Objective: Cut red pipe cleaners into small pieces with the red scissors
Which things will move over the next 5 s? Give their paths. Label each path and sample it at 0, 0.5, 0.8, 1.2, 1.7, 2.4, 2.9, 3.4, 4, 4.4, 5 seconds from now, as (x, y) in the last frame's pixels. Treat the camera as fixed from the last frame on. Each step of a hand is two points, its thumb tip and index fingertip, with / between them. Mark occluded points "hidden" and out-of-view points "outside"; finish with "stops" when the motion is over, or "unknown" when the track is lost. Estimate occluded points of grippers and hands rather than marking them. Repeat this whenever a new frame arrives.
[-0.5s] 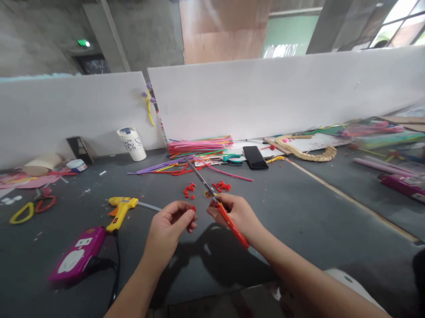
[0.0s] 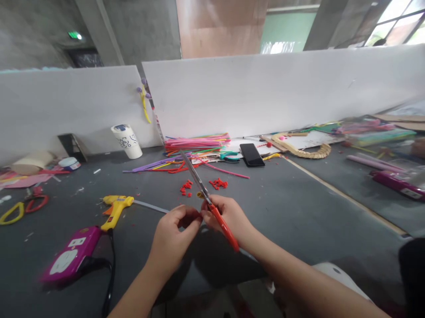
red-handled scissors: (209, 202) (211, 196) (215, 196) (210, 213) (208, 217) (207, 217) (207, 218) (207, 215) (209, 200) (208, 200) (204, 200)
short red pipe cleaner piece: (200, 216) (178, 200) (169, 195) (169, 196) (166, 197) (166, 196) (165, 196) (166, 198) (200, 218) (201, 219) (196, 218)
left hand: (198, 221)/(201, 221) (180, 204)/(179, 203) (170, 198)/(169, 197) (170, 199)/(168, 198) (168, 200)/(168, 199) (167, 201)/(168, 199) (168, 201)/(167, 198) (167, 200)/(168, 198) (200, 220)/(203, 223) (200, 221)/(202, 221) (196, 217)/(197, 217)
right hand: (207, 217)/(206, 218) (209, 208)/(214, 206) (217, 206)/(220, 201) (206, 225)/(218, 219) (205, 230)/(217, 226) (204, 228)/(219, 228) (202, 228)/(217, 227) (204, 227)/(219, 227) (204, 216)/(206, 217) (209, 219)/(210, 219) (202, 214)/(208, 217)

